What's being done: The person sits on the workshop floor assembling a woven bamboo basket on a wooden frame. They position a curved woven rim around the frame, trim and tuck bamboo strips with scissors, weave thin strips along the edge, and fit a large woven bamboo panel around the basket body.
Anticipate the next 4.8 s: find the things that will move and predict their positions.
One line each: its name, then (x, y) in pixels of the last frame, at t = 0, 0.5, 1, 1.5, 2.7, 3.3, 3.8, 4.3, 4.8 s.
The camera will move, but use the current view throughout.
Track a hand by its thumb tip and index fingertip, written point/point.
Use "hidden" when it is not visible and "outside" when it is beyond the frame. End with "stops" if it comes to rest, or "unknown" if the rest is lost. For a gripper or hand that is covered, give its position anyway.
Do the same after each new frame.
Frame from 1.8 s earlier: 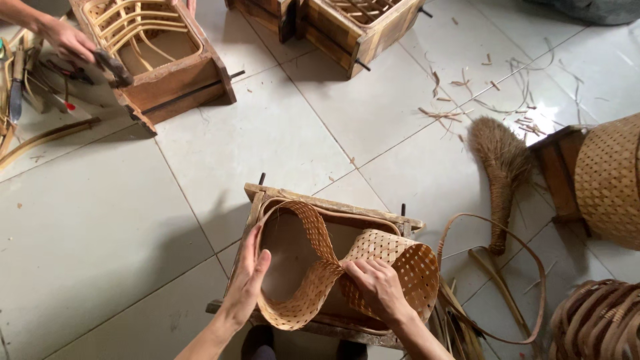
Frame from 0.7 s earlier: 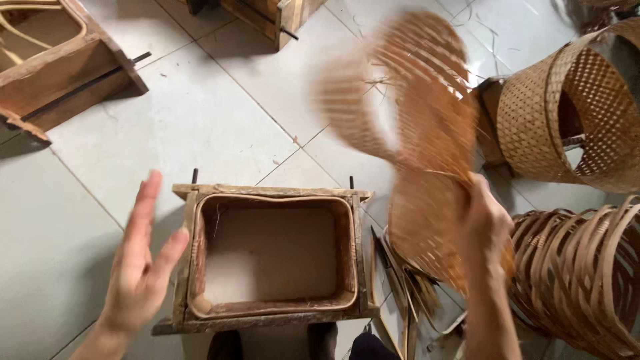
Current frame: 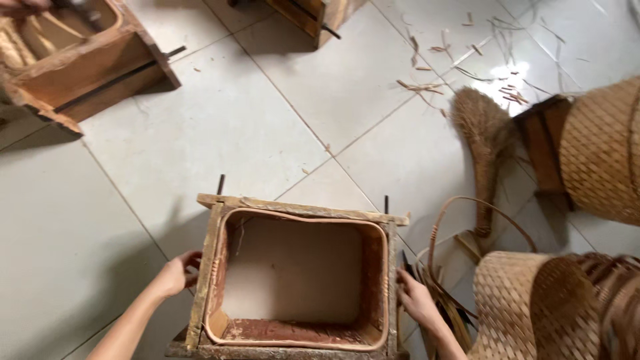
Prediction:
rectangular wooden basket mold: (298, 278) (304, 251) (281, 271) (277, 277) (290, 258) stops
rattan rim hoop: (480, 255) (480, 255) (480, 255) (480, 255) (418, 223) (348, 228) (311, 241) (304, 226) (301, 231)
left hand: (207, 273)/(212, 251) (191, 253)/(193, 229) (170, 255)/(177, 246) (176, 262)/(175, 253) (237, 209)/(261, 192) (230, 246)/(249, 242) (234, 301)/(232, 291) (244, 323)/(232, 290) (239, 326)/(226, 302)
right hand: (396, 288)/(394, 269) (413, 272)/(413, 248) (383, 278)/(383, 256) (421, 243)/(448, 228) (503, 309)/(479, 316) (411, 284)/(400, 267) (322, 326)/(320, 315) (315, 293)/(313, 286) (329, 288)/(327, 269)

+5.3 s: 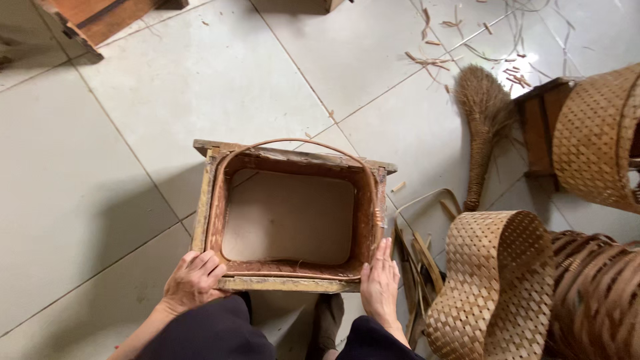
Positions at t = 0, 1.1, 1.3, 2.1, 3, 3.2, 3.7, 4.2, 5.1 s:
rattan rim hoop: (297, 208) (311, 196) (314, 197) (305, 208) (310, 221) (308, 219) (303, 224) (306, 230) (305, 230)
left hand: (232, 292)/(221, 268) (250, 282)/(240, 259) (256, 277)/(243, 259) (256, 286)/(243, 263) (241, 179)/(227, 178) (239, 178)/(223, 178) (254, 166)/(257, 159) (311, 184)/(305, 178) (311, 192)/(307, 185)
right hand: (366, 266)/(387, 241) (370, 279)/(369, 260) (374, 279)/(370, 262) (389, 225)/(374, 207) (323, 180)/(304, 167) (321, 180)/(304, 167) (310, 179)/(302, 168) (385, 186)/(372, 159) (406, 211)/(382, 180)

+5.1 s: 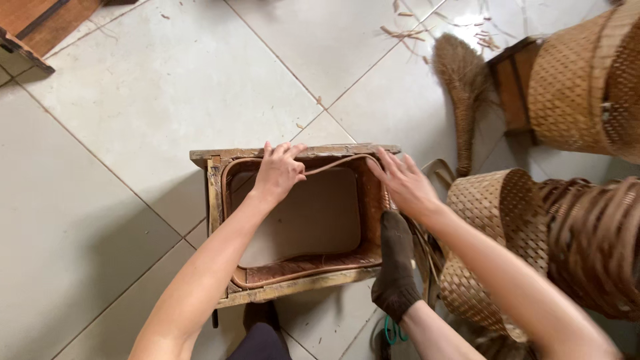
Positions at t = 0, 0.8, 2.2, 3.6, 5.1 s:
woven bamboo band: (495, 240) (495, 240) (495, 240) (495, 240) (305, 191)
left hand: (303, 180)/(298, 174) (297, 176)/(291, 172) (319, 166)/(298, 150) (316, 229)/(309, 195) (297, 274)/(311, 267)
right hand: (401, 184)/(373, 157) (372, 246)/(366, 227) (283, 279)/(280, 274) (367, 257)/(358, 247) (362, 272)/(345, 266)

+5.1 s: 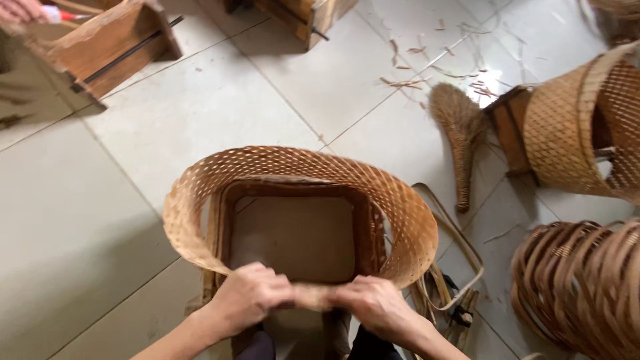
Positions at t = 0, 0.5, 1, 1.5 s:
woven bamboo band: (300, 222) (306, 228) (322, 209) (278, 233)
left hand: (285, 300)/(299, 294) (143, 213)/(198, 187) (250, 278)/(245, 284) (281, 242)/(296, 195)
right hand: (347, 304)/(332, 296) (436, 250)/(445, 218) (408, 148)/(400, 142) (298, 205)/(287, 194)

